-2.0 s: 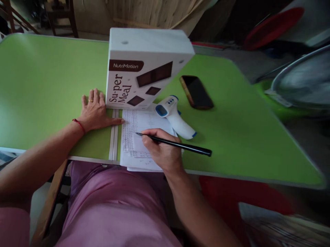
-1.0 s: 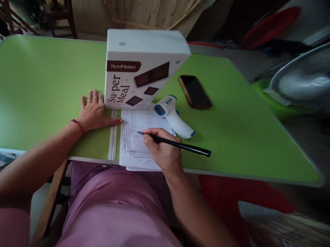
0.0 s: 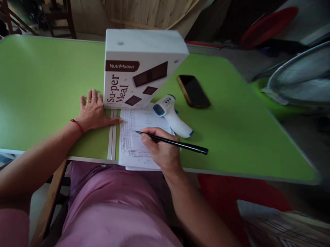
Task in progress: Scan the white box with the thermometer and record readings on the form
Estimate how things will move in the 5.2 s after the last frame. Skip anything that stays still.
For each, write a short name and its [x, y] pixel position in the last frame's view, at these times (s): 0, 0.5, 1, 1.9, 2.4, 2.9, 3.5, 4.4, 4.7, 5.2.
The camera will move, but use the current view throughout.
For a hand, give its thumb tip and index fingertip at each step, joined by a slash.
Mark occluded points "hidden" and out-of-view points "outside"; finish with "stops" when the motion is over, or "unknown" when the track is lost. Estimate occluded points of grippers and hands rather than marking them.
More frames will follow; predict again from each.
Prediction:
white Super Meal box: [139, 73] [139, 73] [135, 72] [128, 70] [138, 85] [139, 87] [138, 85] [140, 85] stops
black pen: [172, 142] [171, 142] [164, 142] [157, 129] [161, 139] stops
white and blue infrared thermometer: [172, 116] [172, 116] [172, 116] [172, 116] [171, 110] [227, 90] [190, 93] [189, 94] [189, 94] [190, 98]
right hand: [144, 134]/[140, 134] [144, 134]/[140, 134] [158, 129]/[144, 125] [152, 130]/[151, 130] [164, 116]/[170, 112] [183, 108]/[168, 106] [149, 104]/[139, 105] unknown

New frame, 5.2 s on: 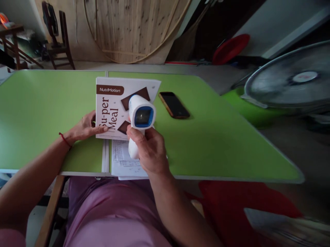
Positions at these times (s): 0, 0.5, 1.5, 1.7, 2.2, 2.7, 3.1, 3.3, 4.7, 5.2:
white Super Meal box: [123, 108] [115, 95] [121, 97] stops
black pen: [142, 150] [142, 150] [143, 148] [146, 150] [152, 153] [152, 155] [151, 154] [151, 155] [154, 154] [155, 155]
white and blue infrared thermometer: [139, 122] [146, 126] [154, 131] stops
left hand: [110, 130]/[108, 120] [106, 121]/[101, 110] [109, 122]/[99, 107] [113, 135]/[93, 110] [117, 136]/[95, 112] stops

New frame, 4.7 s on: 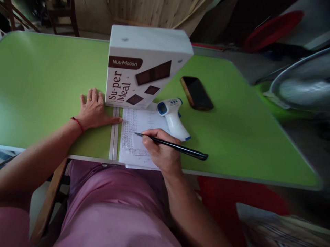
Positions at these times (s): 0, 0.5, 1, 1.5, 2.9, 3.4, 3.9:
white Super Meal box: [142, 71] [142, 71] [142, 71] [142, 71] [142, 71] [138, 74] [143, 77]
black pen: [171, 145] [172, 145] [174, 146] [174, 146] [169, 145] [134, 144] [134, 144]
right hand: [146, 137]/[143, 137] [146, 136]/[143, 137] [146, 136]/[144, 138] [147, 135]/[145, 136] [153, 131]/[146, 127] [160, 121]/[171, 113] unknown

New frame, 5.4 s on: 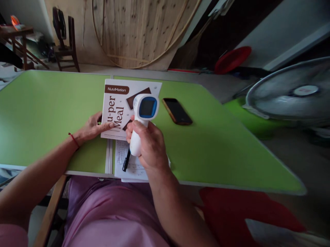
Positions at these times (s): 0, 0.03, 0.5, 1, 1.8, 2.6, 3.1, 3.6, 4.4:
white Super Meal box: [128, 108] [128, 108] [128, 109] [131, 111] [127, 101] [132, 100] stops
black pen: [127, 158] [127, 158] [127, 158] [127, 158] [127, 152] [166, 155] [164, 158] stops
white and blue infrared thermometer: [142, 120] [142, 120] [142, 121] [177, 120] [160, 134] stops
left hand: [116, 126]/[114, 120] [116, 126]/[114, 120] [116, 129]/[116, 121] [115, 129]/[116, 119] [114, 123]/[108, 108] [112, 128]/[109, 111] stops
right hand: [132, 119]/[128, 122] [131, 119]/[128, 122] [129, 121]/[128, 122] [165, 126]/[157, 126] [136, 141]/[129, 136] [143, 151]/[143, 151] [138, 151]/[140, 154] stops

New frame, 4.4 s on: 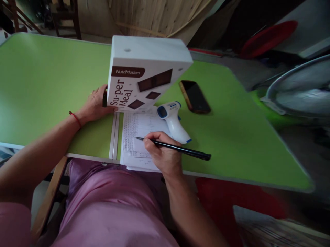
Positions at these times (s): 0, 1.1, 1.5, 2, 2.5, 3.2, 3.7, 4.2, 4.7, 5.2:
white Super Meal box: [143, 77] [142, 77] [143, 77] [142, 77] [143, 77] [141, 77] [137, 81] [135, 80] [135, 92] [136, 97]
black pen: [173, 147] [174, 147] [177, 147] [176, 148] [176, 147] [180, 150] [156, 143] [155, 133] [153, 138] [153, 138]
white and blue infrared thermometer: [173, 121] [173, 121] [173, 121] [173, 121] [173, 121] [173, 121] [173, 121] [173, 121] [170, 115] [220, 104]
left hand: [115, 111]/[114, 92] [115, 110]/[114, 92] [115, 111]/[114, 91] [115, 110]/[113, 91] [115, 111]/[113, 91] [115, 111]/[112, 92] [118, 108]/[112, 87] [122, 104]/[112, 84] [123, 109]/[123, 100] [123, 116]/[128, 104]
right hand: [145, 137]/[145, 141] [146, 138]/[147, 141] [148, 137]/[148, 140] [148, 138]/[148, 141] [147, 137]/[147, 140] [150, 135]/[149, 137] [157, 133]/[144, 126] [149, 132]/[147, 128] [159, 122]/[171, 117] [177, 114]/[165, 109]

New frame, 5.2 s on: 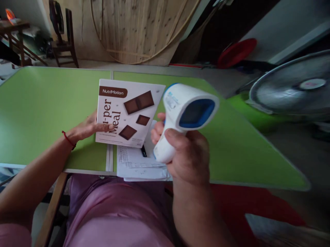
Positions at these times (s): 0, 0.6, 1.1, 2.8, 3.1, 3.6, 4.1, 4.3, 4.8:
white Super Meal box: [127, 113] [125, 112] [126, 112] [127, 111] [122, 104] [125, 98] [127, 97] [128, 97] [129, 95]
black pen: [143, 151] [143, 151] [143, 151] [143, 151] [143, 151] [143, 151] [154, 140] [164, 157] [164, 156]
white and blue infrared thermometer: [179, 120] [146, 127] [145, 127] hidden [163, 122] [161, 126] stops
left hand: [116, 130]/[121, 119] [115, 131]/[118, 122] [115, 132]/[119, 122] [112, 129]/[116, 117] [111, 123]/[110, 107] [113, 119]/[109, 103] [112, 121]/[107, 105] stops
right hand: [161, 127]/[152, 122] [130, 130]/[130, 131] [131, 129]/[130, 131] unknown

